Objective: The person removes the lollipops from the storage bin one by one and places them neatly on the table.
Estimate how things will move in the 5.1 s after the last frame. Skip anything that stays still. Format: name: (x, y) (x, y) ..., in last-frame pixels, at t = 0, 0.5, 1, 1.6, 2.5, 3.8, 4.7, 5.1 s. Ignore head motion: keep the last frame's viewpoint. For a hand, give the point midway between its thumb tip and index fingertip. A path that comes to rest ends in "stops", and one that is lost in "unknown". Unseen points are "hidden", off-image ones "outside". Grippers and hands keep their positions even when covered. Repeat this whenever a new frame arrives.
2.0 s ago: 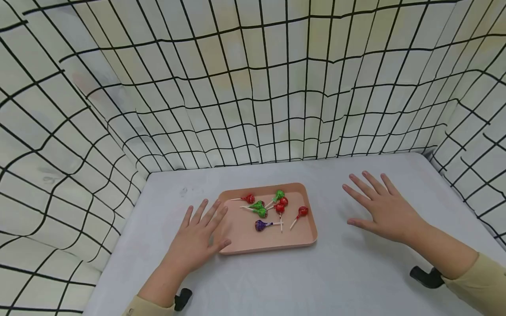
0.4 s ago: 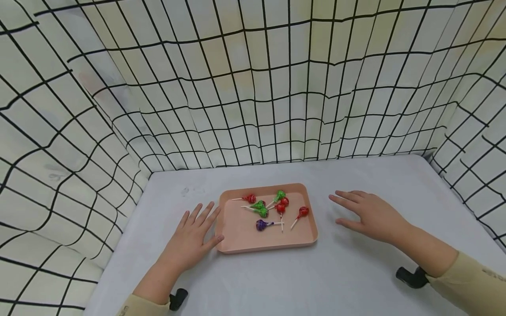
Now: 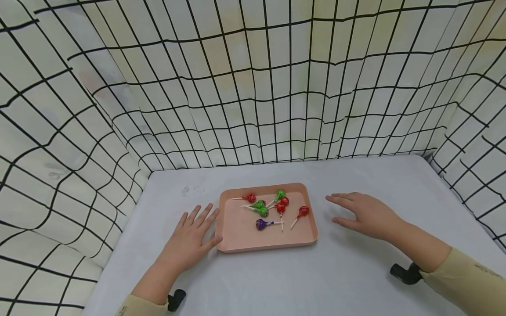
red lollipop: (303, 212) (303, 212) (303, 212) (303, 212) (301, 211) (303, 198) (327, 197) (327, 204)
right hand: (320, 210) (310, 208) (301, 210) (293, 207) (291, 211) (292, 201) (315, 199) (315, 205)

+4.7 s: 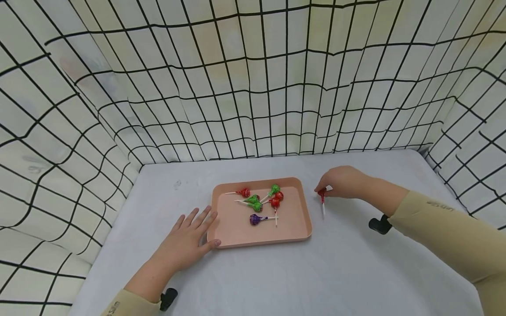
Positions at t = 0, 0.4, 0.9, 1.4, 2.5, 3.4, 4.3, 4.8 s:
right hand: (310, 195) (310, 200) (310, 200) (309, 198) (306, 195) (306, 191) (290, 186) (279, 187)

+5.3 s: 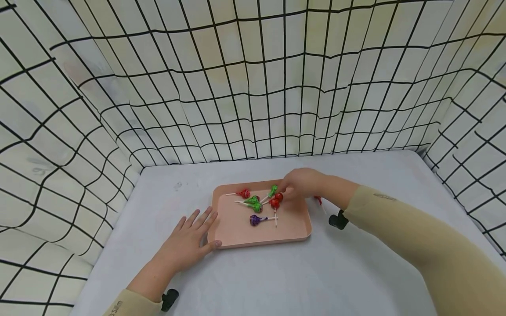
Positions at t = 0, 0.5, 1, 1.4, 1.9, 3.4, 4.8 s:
red lollipop: (274, 205) (274, 205) (275, 204) (276, 207) (278, 209) (279, 210) (295, 189)
right hand: (269, 197) (265, 204) (265, 204) (266, 207) (268, 206) (267, 211) (284, 189)

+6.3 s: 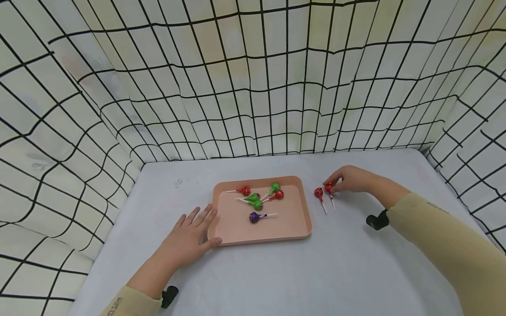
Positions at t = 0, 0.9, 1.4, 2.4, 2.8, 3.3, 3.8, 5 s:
right hand: (316, 188) (315, 189) (315, 186) (304, 184) (288, 187) (268, 195) (252, 205) (242, 220)

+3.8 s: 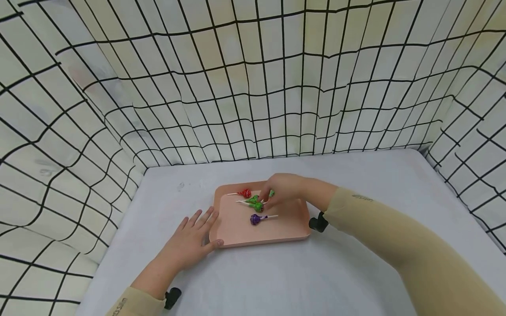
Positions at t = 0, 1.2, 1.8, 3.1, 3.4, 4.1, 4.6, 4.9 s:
purple lollipop: (255, 219) (254, 218) (259, 219) (265, 217) (266, 217) (269, 214) (272, 205) (278, 197)
right hand: (252, 207) (243, 221) (248, 221) (254, 217) (255, 218) (257, 215) (261, 207) (266, 199)

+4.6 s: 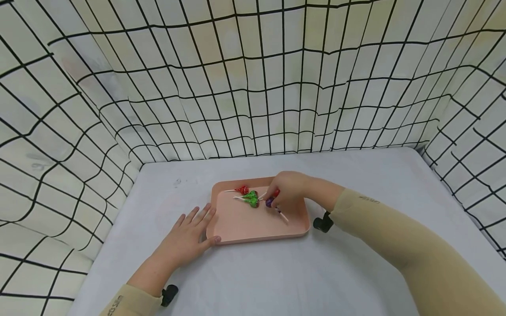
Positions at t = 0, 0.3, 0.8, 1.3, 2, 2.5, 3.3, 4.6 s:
purple lollipop: (270, 203) (276, 195) (300, 184) (329, 182) (334, 186) stops
right hand: (258, 204) (264, 197) (288, 185) (316, 181) stops

